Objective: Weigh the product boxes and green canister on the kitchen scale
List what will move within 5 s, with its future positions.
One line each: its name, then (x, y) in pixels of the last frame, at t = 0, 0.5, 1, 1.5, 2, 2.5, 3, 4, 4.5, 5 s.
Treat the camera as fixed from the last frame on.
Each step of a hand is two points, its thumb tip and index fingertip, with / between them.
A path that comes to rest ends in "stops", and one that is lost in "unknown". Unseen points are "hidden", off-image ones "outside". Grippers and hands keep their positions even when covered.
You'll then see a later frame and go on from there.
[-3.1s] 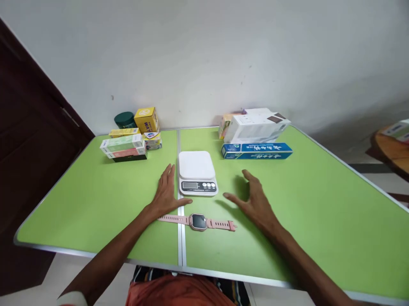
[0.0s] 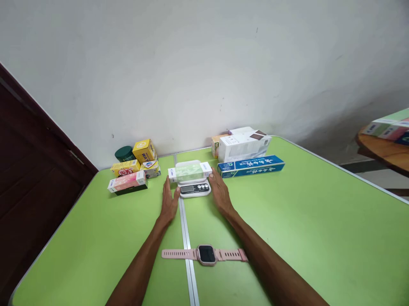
light green and white toothpaste box: (190, 173) (215, 171) (262, 182) (258, 179) stops
pink and white toothpaste box: (127, 181) (127, 181) (127, 181) (127, 181) (127, 181) (128, 183) (183, 171) (193, 171) (253, 160) (255, 163)
left hand: (177, 187)/(168, 176) (202, 196)/(188, 175) (260, 209)/(232, 185) (183, 186)/(174, 172) (119, 186)/(110, 186) (118, 189)/(112, 190) (172, 185)/(164, 178) (179, 186)/(172, 175) (242, 174)/(227, 162) (251, 184)/(221, 172)
right hand: (211, 174)/(209, 166) (249, 175)/(239, 166) (285, 178)/(289, 177) (287, 181)/(286, 174) (136, 181)/(148, 170) (132, 183)/(144, 171) (194, 169)/(202, 159) (214, 175)/(215, 164) (283, 158)/(279, 153) unknown

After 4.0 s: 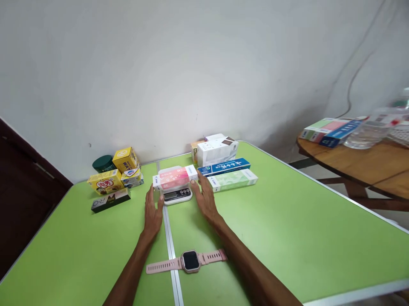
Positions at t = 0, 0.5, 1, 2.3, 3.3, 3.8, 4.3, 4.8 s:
light green and white toothpaste box: (231, 180) (231, 180) (232, 180) (227, 159) stops
pink and white toothpaste box: (175, 178) (225, 164) (228, 167) stops
long black and white box: (111, 201) (111, 201) (111, 201) (111, 201) (132, 190) (173, 179) (174, 178) (181, 170)
left hand: (162, 194)/(155, 183) (217, 177)/(205, 166) (225, 186)/(200, 176) (145, 193)/(129, 183) (119, 199)/(110, 192) (158, 185)/(149, 179) (147, 188)/(141, 182) (169, 184)/(162, 172)
right hand: (193, 180)/(194, 169) (247, 160)/(245, 157) unknown

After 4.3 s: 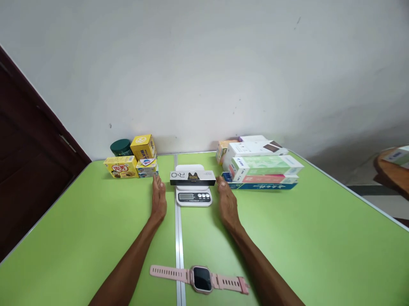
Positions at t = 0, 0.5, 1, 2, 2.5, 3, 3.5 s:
long black and white box: (192, 178) (204, 171) (268, 157) stops
small yellow and white soap box: (148, 167) (148, 167) (148, 167) (148, 167) (147, 171) (144, 196) (150, 192)
left hand: (161, 182)/(156, 173) (189, 186)/(181, 169) (267, 170)/(239, 151) (136, 182)/(134, 175) (144, 178)/(140, 172) (142, 205)/(138, 190) (148, 202)/(146, 186)

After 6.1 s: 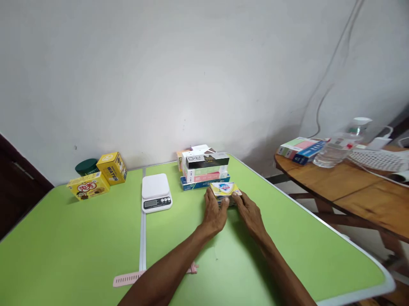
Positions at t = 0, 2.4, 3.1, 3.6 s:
yellow snack box with red lettering: (88, 186) (153, 183) (154, 182) (176, 185)

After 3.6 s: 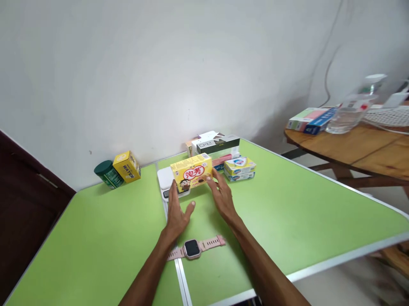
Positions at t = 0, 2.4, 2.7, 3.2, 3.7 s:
yellow snack box with red lettering: (192, 173) (218, 175) stops
yellow COME ON carton: (127, 167) (117, 190) (125, 196) (165, 167) (166, 169)
right hand: (207, 176)/(209, 166) (132, 190)/(136, 195) (141, 197)/(145, 200) (174, 172)/(178, 177) (177, 181)/(180, 175)

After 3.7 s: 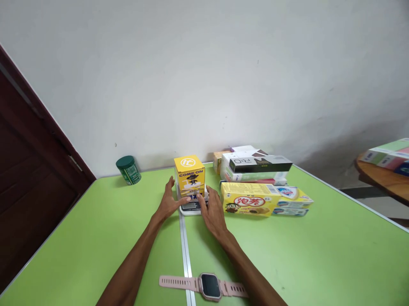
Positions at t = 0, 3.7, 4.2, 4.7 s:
yellow COME ON carton: (190, 178) (335, 220) (321, 215) (321, 215)
left hand: (186, 199)/(171, 180) (313, 245)/(247, 192) (289, 235)/(232, 192) (216, 210)/(199, 186)
right hand: (200, 194)/(203, 187) (331, 202)/(320, 206) (403, 219)/(384, 226) (246, 191)/(262, 167)

